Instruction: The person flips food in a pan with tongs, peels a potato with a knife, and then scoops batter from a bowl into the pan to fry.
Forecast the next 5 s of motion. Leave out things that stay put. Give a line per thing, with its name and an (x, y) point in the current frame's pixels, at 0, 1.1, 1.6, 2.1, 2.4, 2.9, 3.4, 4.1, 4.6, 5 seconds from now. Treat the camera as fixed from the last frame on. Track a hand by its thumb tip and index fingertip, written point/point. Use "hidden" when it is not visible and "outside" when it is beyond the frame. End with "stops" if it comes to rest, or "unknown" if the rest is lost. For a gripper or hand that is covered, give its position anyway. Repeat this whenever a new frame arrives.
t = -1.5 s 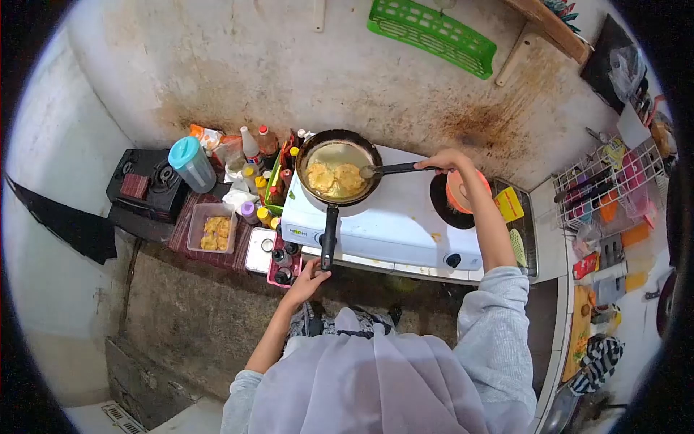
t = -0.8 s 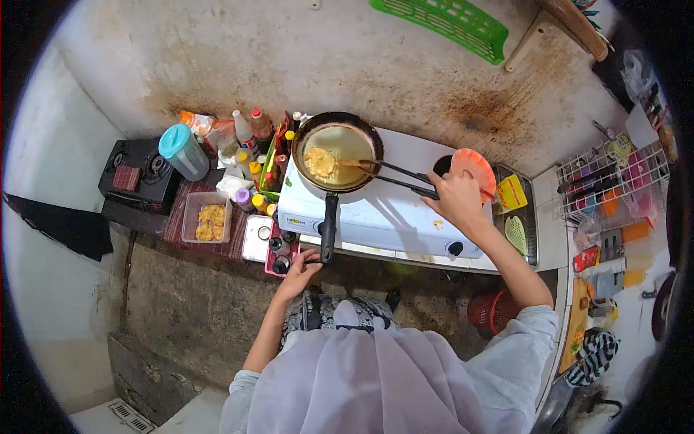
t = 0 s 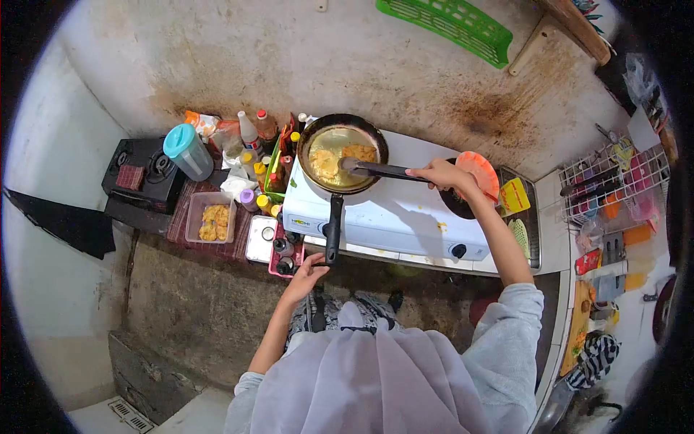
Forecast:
black metal tongs: (387, 171) (382, 180) (379, 172) (381, 172) (406, 176) (522, 241) (523, 253) stops
large kitchen knife: hidden hidden hidden hidden hidden hidden (569, 373) (569, 373) (572, 371) (584, 371)
left hand: (327, 268)/(323, 253) (326, 269)/(324, 255) (325, 269)/(324, 256) (333, 280)/(329, 260) (348, 283)/(349, 269) (419, 293)/(421, 284) (490, 302)/(491, 295) (556, 313)/(555, 312) (589, 316)/(598, 308) (589, 311)/(593, 302)
right hand: (409, 174)/(427, 186) (407, 200)/(415, 179) (399, 190)/(410, 174) (400, 196)/(412, 183) (426, 212)/(426, 212) (522, 264)/(523, 268) (524, 267)/(537, 269) (561, 308)/(562, 305) (562, 375)/(562, 381) (572, 381)/(569, 383)

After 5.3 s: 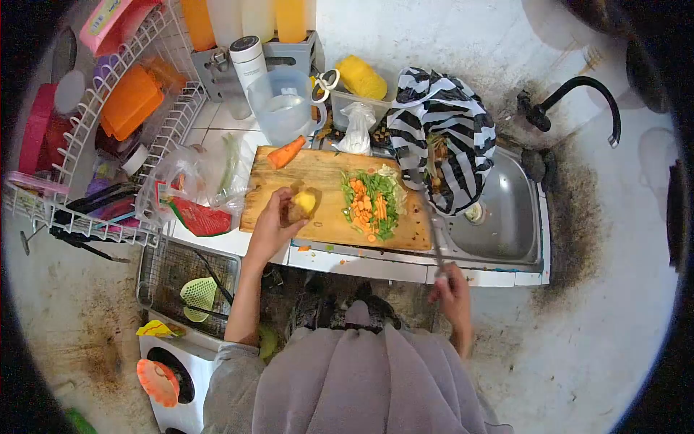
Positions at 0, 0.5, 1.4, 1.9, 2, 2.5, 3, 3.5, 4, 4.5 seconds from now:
potato: (303, 204) (325, 193) (405, 191) (407, 185) (405, 184) (407, 185) (416, 192) (411, 197) (408, 190) (408, 198)
large kitchen knife: (433, 228) (338, 221) (421, 187) (427, 199) (425, 198) (431, 188) (427, 180) (463, 149) (455, 155) (410, 180)
left hand: (302, 219)/(291, 193) (328, 209)/(331, 208) (407, 202)/(411, 197) (407, 194)/(412, 193) (405, 195)/(408, 192) (412, 197)/(415, 192) (418, 195)/(426, 191) (412, 190)/(428, 189) (413, 185)/(426, 182) (414, 205)/(414, 191)
right hand: (437, 276)/(439, 276) (388, 268)/(389, 234) (440, 250)/(447, 221) (447, 256)/(454, 227) (444, 254)/(452, 224) (449, 247)/(458, 219) (447, 235)/(459, 203) (470, 200)/(478, 178) (467, 190)/(475, 176) (440, 238)/(453, 201)

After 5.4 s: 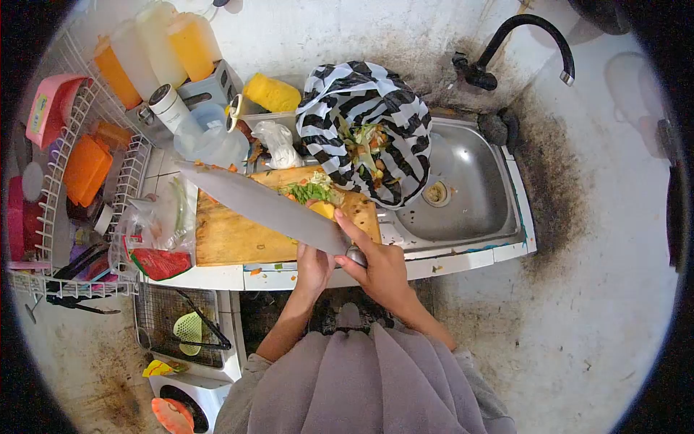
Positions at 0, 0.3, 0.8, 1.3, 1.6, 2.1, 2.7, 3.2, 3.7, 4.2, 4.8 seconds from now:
potato: (321, 212) (315, 211) (313, 211) (301, 220) (295, 225) (292, 226) (289, 227) (289, 225) (295, 224) (303, 223) (307, 217)
large kitchen knife: (276, 213) (270, 212) (266, 204) (254, 224) (254, 243) (250, 256) (250, 258) (248, 253) (258, 252) (263, 248) (273, 221)
left hand: (317, 228)/(314, 206) (310, 228)/(306, 207) (309, 230)/(307, 212) (292, 226)/(295, 208) (290, 227)/(290, 211) (273, 223)/(279, 210) (275, 223)/(284, 205) (273, 223)/(287, 208) (280, 220)/(296, 207) (289, 224)/(304, 211) (282, 219)/(304, 206)
right hand: (335, 261)/(341, 215) (325, 259)/(333, 214) (323, 257)/(330, 216) (310, 270)/(316, 222) (315, 277)/(314, 232) (314, 279)/(307, 242) (311, 280)/(301, 246) (309, 276)/(300, 240) (315, 274)/(307, 238) (321, 274)/(314, 239) (329, 264)/(327, 220)

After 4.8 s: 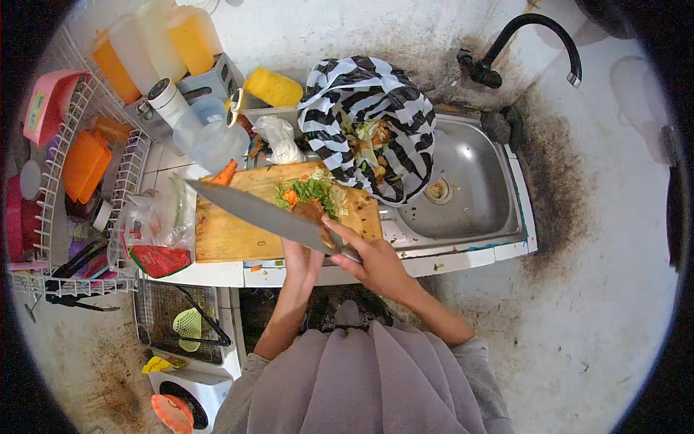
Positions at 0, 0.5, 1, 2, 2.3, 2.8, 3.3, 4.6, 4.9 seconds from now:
potato: (309, 214) (317, 213) (315, 215) (311, 213) (311, 215) (316, 243) (327, 209) (327, 221) (326, 221)
large kitchen knife: (274, 219) (277, 230) (270, 235) (270, 229) (275, 234) (279, 215) (291, 212) (284, 233) (280, 231)
left hand: (283, 216)/(306, 203) (295, 209)/(316, 199) (295, 216)/(298, 201) (294, 216)/(305, 208) (294, 214)/(307, 207) (299, 223)/(312, 212) (308, 208)/(323, 200) (322, 215)/(321, 209) (320, 217)/(317, 211)
right hand: (331, 263)/(330, 218) (332, 267)/(334, 217) (327, 266)/(329, 223) (323, 260)/(323, 219) (328, 262)/(324, 223) (330, 255)/(327, 213) (349, 255)/(353, 210) (345, 266)/(346, 222) (339, 266)/(339, 223)

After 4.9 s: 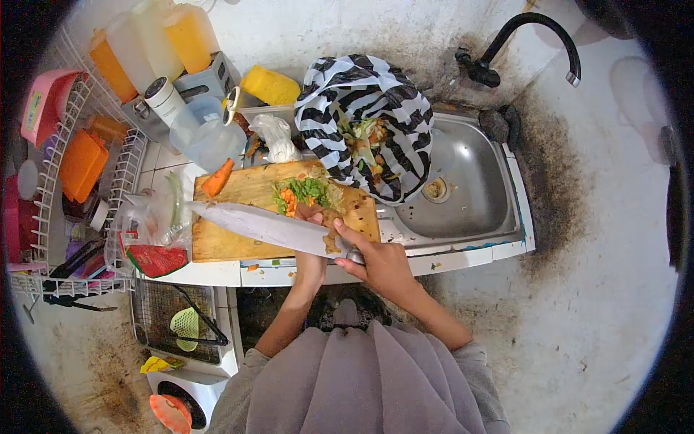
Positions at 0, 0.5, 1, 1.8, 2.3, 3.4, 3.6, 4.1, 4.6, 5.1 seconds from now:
potato: (323, 220) (324, 221) (322, 221) (328, 218) (323, 223) (318, 237) (319, 241) (321, 244) (305, 240) (308, 243)
large kitchen knife: (276, 230) (277, 230) (275, 226) (282, 215) (275, 222) (273, 217) (275, 209) (284, 199) (372, 136) (362, 137)
left hand: (316, 216)/(314, 210) (311, 221)/(312, 208) (307, 219)/(310, 206) (311, 213)/(318, 208) (305, 215)/(311, 213) (305, 227)/(307, 221) (307, 228)/(308, 219) (304, 228)/(310, 221) (287, 228)/(294, 226) (288, 232)/(296, 232)
right hand: (336, 265)/(336, 222) (337, 265)/(340, 216) (334, 264)/(338, 216) (350, 262)/(353, 213) (343, 269)/(344, 220) (335, 265)/(341, 231) (335, 264)/(340, 234) (340, 258)/(343, 228) (396, 187)/(404, 165) (382, 180)/(390, 159)

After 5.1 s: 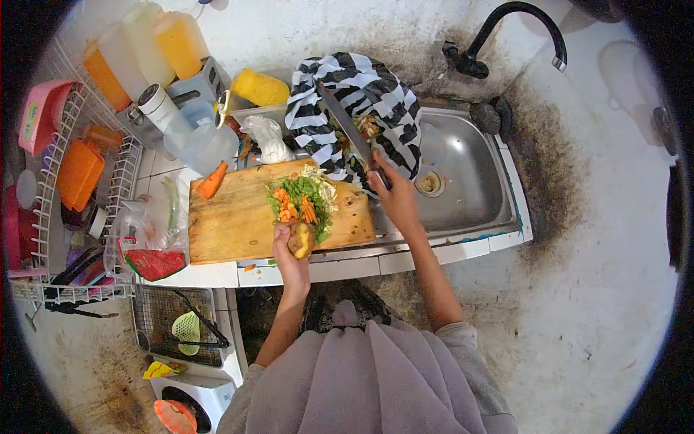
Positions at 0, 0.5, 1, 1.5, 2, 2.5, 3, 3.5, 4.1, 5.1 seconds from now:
potato: (301, 240) (307, 220) (318, 210) (315, 212) (314, 211) (308, 213) (304, 211) (304, 209) (302, 209) (310, 212)
large kitchen knife: (351, 133) (336, 175) (277, 230) (269, 232) (268, 233) (266, 234) (263, 225) (264, 218) (266, 217) (270, 205)
left hand: (281, 229)/(290, 229) (290, 214)/(303, 206) (299, 215)/(311, 204) (297, 214)/(307, 201) (299, 217)/(312, 211) (291, 223)/(303, 210) (295, 222)/(302, 208) (296, 224)/(299, 210) (294, 224)/(298, 212) (301, 226)/(301, 209)
right hand: (372, 175)/(380, 153) (366, 217)/(368, 193) (334, 264)/(331, 220) (332, 265)/(329, 218) (328, 262)/(324, 217) (325, 262)/(319, 219) (323, 258)/(321, 213) (323, 254)/(321, 209) (325, 255)/(320, 212) (331, 247)/(329, 203)

